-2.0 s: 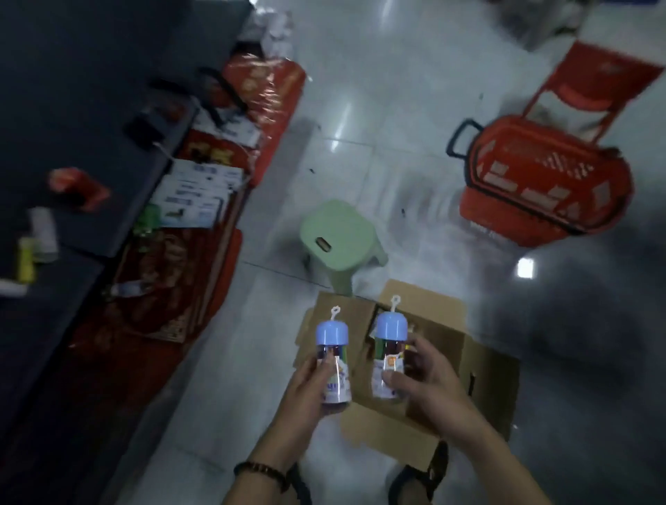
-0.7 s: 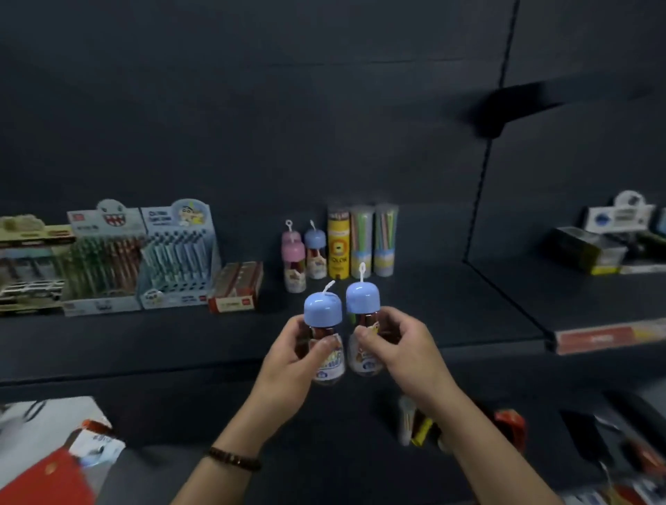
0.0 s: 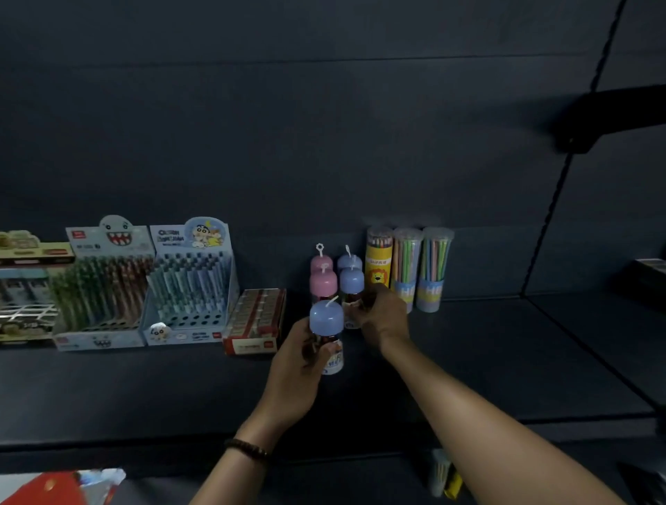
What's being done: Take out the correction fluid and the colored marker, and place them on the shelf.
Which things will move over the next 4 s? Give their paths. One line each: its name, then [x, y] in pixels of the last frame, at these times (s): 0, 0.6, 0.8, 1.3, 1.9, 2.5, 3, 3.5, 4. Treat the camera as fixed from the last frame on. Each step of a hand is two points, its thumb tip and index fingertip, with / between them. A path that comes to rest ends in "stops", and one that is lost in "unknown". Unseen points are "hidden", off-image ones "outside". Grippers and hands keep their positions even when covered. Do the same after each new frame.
blue-capped marker bottle: [328, 336] [354, 315] [351, 315] [353, 324] stops
blue-capped marker bottle: [352, 297] [350, 279] stops
left hand: [330, 344]/[328, 318] [356, 335]/[350, 311] [355, 338]/[349, 311] [462, 487]/[463, 477] unknown
right hand: [344, 308]/[360, 297] [362, 324]/[363, 314] [360, 326]/[362, 316] [493, 472]/[489, 458] unknown

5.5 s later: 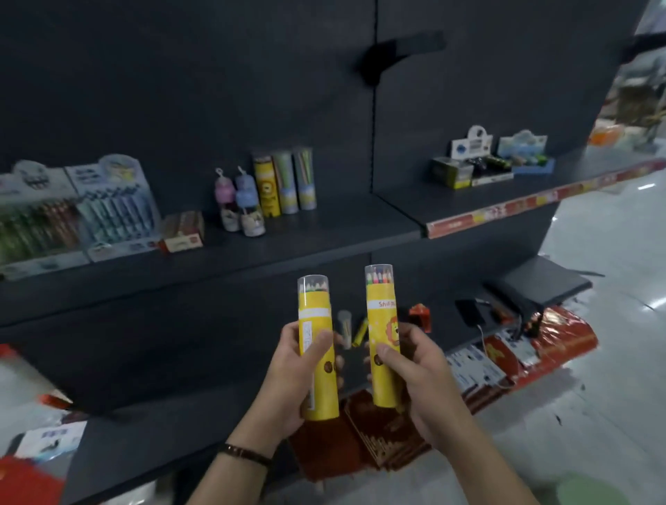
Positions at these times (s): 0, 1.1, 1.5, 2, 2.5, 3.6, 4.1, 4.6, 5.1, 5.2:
yellow colored pencil tube: [317, 348] [275, 166] [270, 176] [268, 190] [263, 193] hidden hidden hidden hidden hidden
yellow colored pencil tube: [383, 335] [305, 180] [296, 199] [287, 198] [274, 196] hidden hidden hidden hidden hidden
left hand: [330, 332]/[327, 325] [282, 147]/[274, 145] [274, 162]/[271, 139] [270, 174]/[266, 159] [253, 164]/[262, 156] [456, 406]/[450, 401] outside outside outside outside
right hand: [378, 346]/[376, 334] [300, 183]/[303, 176] [291, 203]/[295, 195] [282, 211]/[286, 195] [274, 209]/[278, 197] [484, 444]/[488, 445] outside outside outside outside

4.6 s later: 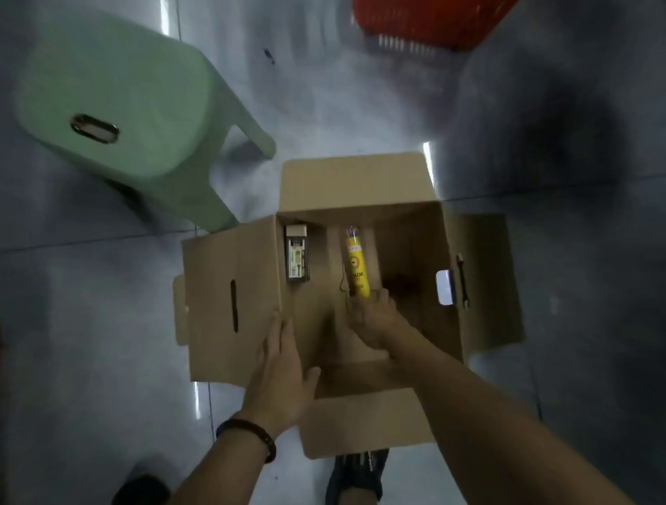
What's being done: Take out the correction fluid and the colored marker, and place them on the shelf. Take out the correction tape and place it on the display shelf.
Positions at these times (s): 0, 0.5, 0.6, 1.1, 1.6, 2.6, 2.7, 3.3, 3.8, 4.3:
yellow colored pencil tube: [357, 264] [350, 286] [342, 290] hidden hidden hidden hidden hidden hidden hidden
left hand: [319, 369]/[286, 315] [306, 345]/[285, 317] [291, 331]/[282, 316] unknown
right hand: [349, 317]/[353, 303] [342, 322]/[337, 307] [335, 341]/[326, 323] unknown

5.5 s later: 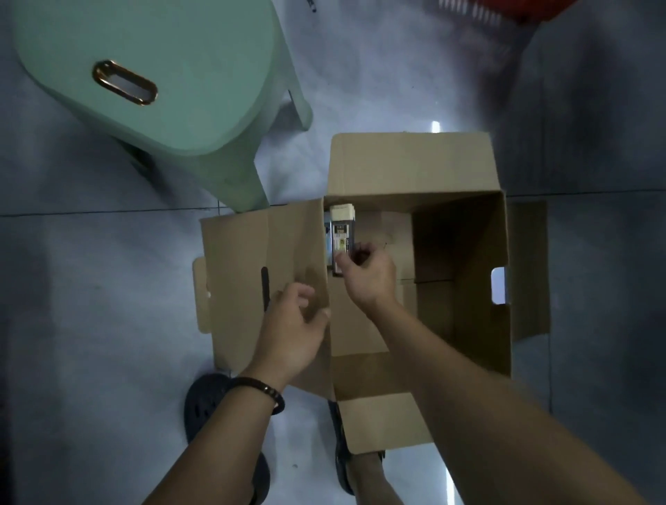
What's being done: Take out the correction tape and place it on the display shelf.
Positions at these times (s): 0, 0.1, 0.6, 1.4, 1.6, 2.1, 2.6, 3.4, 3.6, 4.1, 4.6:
left hand: [327, 307]/[314, 288] [316, 287]/[311, 282] unknown

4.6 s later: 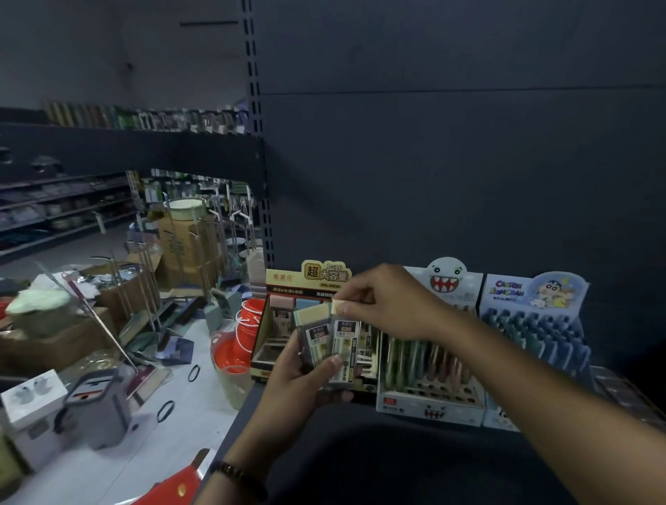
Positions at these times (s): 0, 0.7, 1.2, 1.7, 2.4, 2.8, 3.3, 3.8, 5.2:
beige-capped refill case: [346, 342] [360, 322] [361, 332] [359, 336] hidden hidden hidden hidden hidden
beige-capped refill case: [317, 338] [306, 347] [319, 355] [323, 354] [356, 317] [362, 333] [360, 341] hidden [359, 346]
teal-capped refill case: [300, 337] [285, 348] [298, 353] [300, 352] [291, 350] [298, 351] [302, 351] [313, 347] [331, 327]
left hand: [338, 358]/[334, 327] [305, 358]/[304, 335] [315, 365]/[314, 339] [318, 366]/[316, 339] [292, 353]/[297, 341] [298, 357]/[303, 343] [301, 362]/[301, 349] [309, 362]/[302, 336] [325, 393]/[331, 374]
right hand: [338, 309]/[333, 304] [361, 302]/[360, 295] [356, 311]/[358, 304] [353, 305]/[355, 304] [365, 291]/[358, 286] [371, 307]/[364, 304] [363, 318]/[363, 318] [321, 321]/[309, 312] [339, 302]/[340, 304]

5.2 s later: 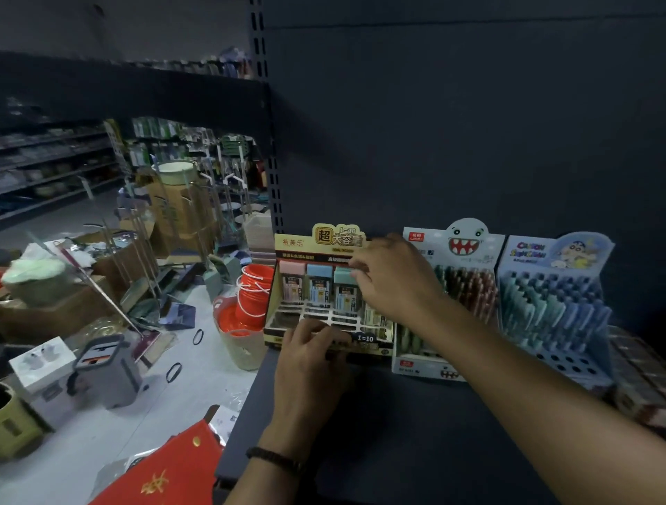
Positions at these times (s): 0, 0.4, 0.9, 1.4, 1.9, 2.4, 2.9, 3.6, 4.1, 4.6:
left hand: [342, 358]/[347, 339] [451, 411]/[461, 411] unknown
right hand: [355, 268]/[355, 269] [539, 422]/[536, 421] unknown

